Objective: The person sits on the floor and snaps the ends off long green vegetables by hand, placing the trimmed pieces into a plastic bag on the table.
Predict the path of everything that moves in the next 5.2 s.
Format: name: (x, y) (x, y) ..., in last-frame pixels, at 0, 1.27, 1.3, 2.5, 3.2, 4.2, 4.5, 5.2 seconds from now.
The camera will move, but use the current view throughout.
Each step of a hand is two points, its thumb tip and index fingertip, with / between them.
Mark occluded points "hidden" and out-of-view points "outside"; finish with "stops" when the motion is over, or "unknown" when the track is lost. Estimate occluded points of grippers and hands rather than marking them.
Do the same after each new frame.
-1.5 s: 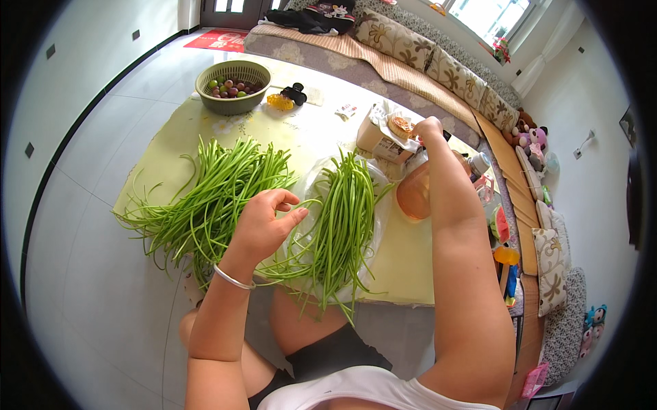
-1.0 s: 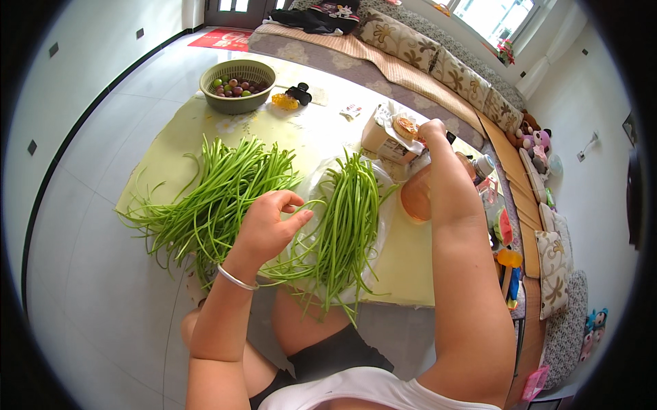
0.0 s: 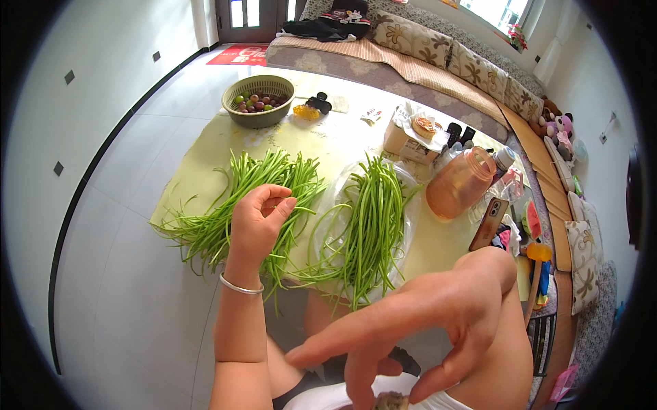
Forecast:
white plastic bag: (368, 225) (368, 225) (368, 225) (362, 243) (362, 240) (383, 240) (379, 238) (370, 222)
pile of thick green stalks: (371, 222) (371, 222) (371, 222) (370, 232) (370, 232) (379, 232) (375, 230) (380, 204)
left hand: (291, 200)/(287, 195) (315, 228)/(305, 228) (317, 225)/(307, 226) (332, 229)/(330, 240) (311, 228)/(300, 233) (329, 226)/(324, 239) (331, 222)/(330, 233) (298, 204)/(299, 201)
right hand: (419, 407)/(290, 351) (409, 267)/(404, 265) (409, 268)/(405, 266) (395, 313)/(402, 314) (387, 298)/(383, 301) (455, 260)/(440, 266) (406, 258)/(404, 241) (393, 205)/(385, 192)

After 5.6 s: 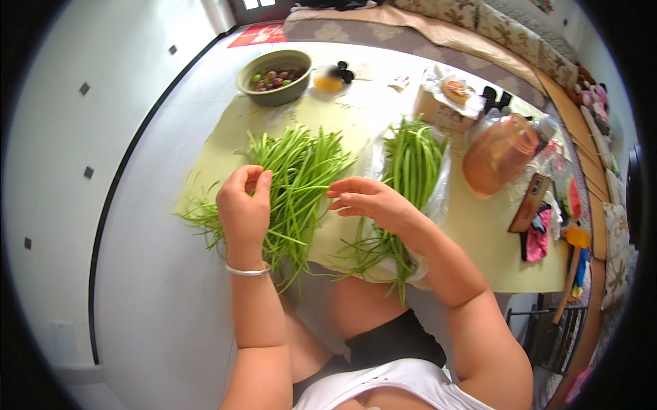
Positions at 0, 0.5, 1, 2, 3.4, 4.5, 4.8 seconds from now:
bunch of long green stalks: hidden hidden (354, 193) (369, 191) (368, 185) (372, 187) (373, 189)
left hand: (265, 173)/(260, 172) (308, 195)/(305, 185) (351, 195)/(348, 193) (305, 181)/(296, 179) (326, 185)/(320, 185) (314, 190)/(312, 185) (333, 209)/(328, 209)
right hand: (342, 195)/(332, 189) (345, 199)/(339, 209) (356, 176)/(341, 183) (363, 176)/(348, 177) (371, 163)/(354, 163) (374, 164)/(365, 168) (366, 171)/(359, 174)

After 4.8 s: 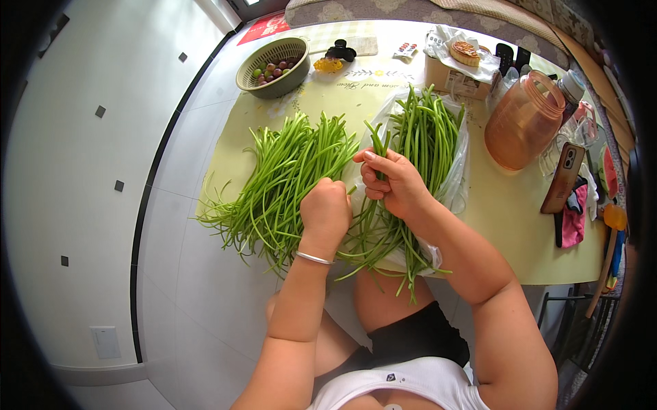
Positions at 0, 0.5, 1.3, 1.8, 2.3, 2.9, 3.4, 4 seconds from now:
left hand: (345, 197)/(340, 197) (349, 183)/(344, 186) (310, 171)/(304, 167) (349, 177)/(345, 174) (307, 174)/(300, 178) (347, 187)/(339, 185) (347, 180)/(341, 179) (327, 182)/(317, 178)

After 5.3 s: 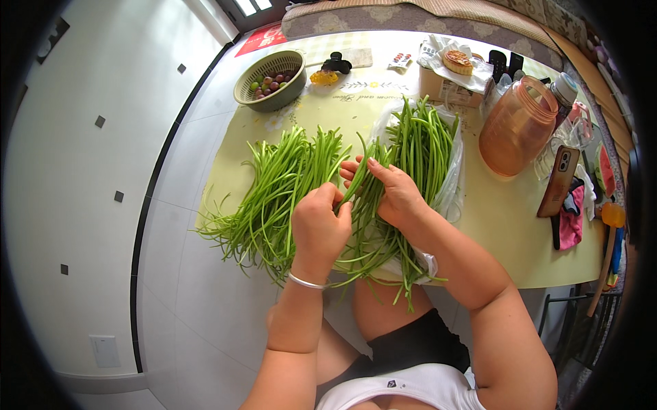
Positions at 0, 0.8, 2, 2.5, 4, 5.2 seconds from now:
bunch of long green stalks: (370, 184) (378, 189) (372, 190) (368, 189) (383, 186) (377, 187)
left hand: (346, 202)/(337, 202) (324, 197)/(311, 197) (300, 199)/(294, 203) (347, 204)/(340, 209) (317, 191)/(304, 187) (323, 205)/(314, 199)

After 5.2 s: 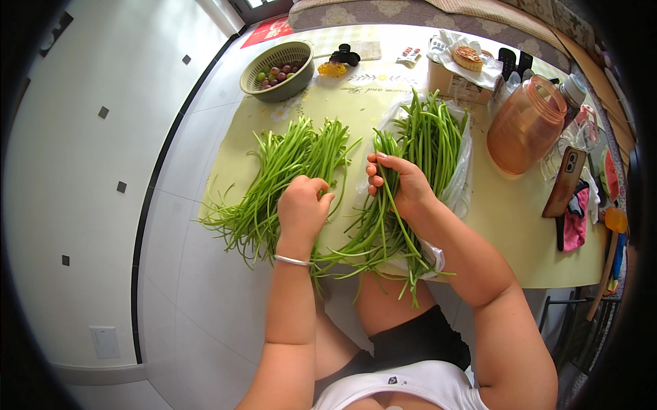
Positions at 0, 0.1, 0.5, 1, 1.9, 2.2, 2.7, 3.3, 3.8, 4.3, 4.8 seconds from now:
left hand: (331, 196)/(323, 190) (333, 192)/(321, 188) (323, 188)/(319, 188) (353, 199)/(344, 202) (323, 185)/(312, 183) (322, 183)/(315, 182) (345, 189)/(341, 181) (319, 181)/(305, 173) (316, 182)/(308, 176) (310, 174)/(307, 163) (345, 194)/(341, 184)
right hand: (382, 154)/(374, 158) (383, 154)/(374, 158) (379, 157)/(372, 158) (378, 159)/(373, 157) (375, 162)/(372, 158) (375, 163)/(371, 159) (371, 160)/(362, 156) (373, 162)/(367, 160) (373, 163)/(366, 160) (374, 162)/(366, 160) (381, 153)/(369, 152)

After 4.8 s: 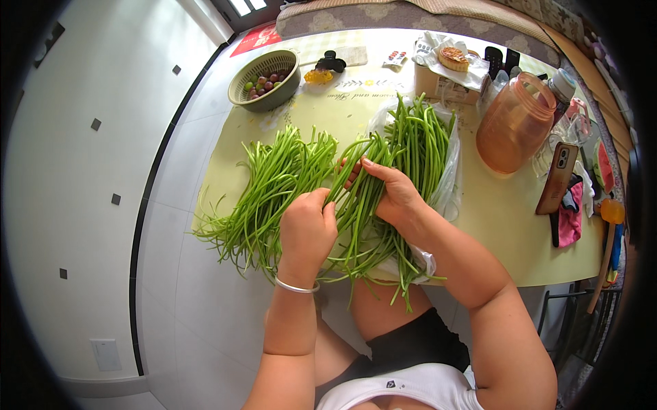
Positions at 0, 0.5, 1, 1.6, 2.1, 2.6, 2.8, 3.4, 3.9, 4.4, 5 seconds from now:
left hand: (331, 203)/(327, 193) (345, 217)/(339, 212) (308, 198)/(299, 190) (314, 195)/(298, 182) (309, 190)/(299, 181) (297, 183)/(294, 180) (294, 183)/(293, 179) (341, 198)/(340, 190) (342, 194)/(340, 188) (308, 191)/(296, 179) (307, 189)/(300, 186)
right hand: (365, 159)/(353, 159) (355, 168)/(344, 162) (353, 172)/(347, 168) (357, 172)/(350, 167) (356, 173)/(348, 169) (354, 175)/(347, 168) (354, 176)/(345, 169) (356, 171)/(348, 174) (354, 176)/(347, 169) stops

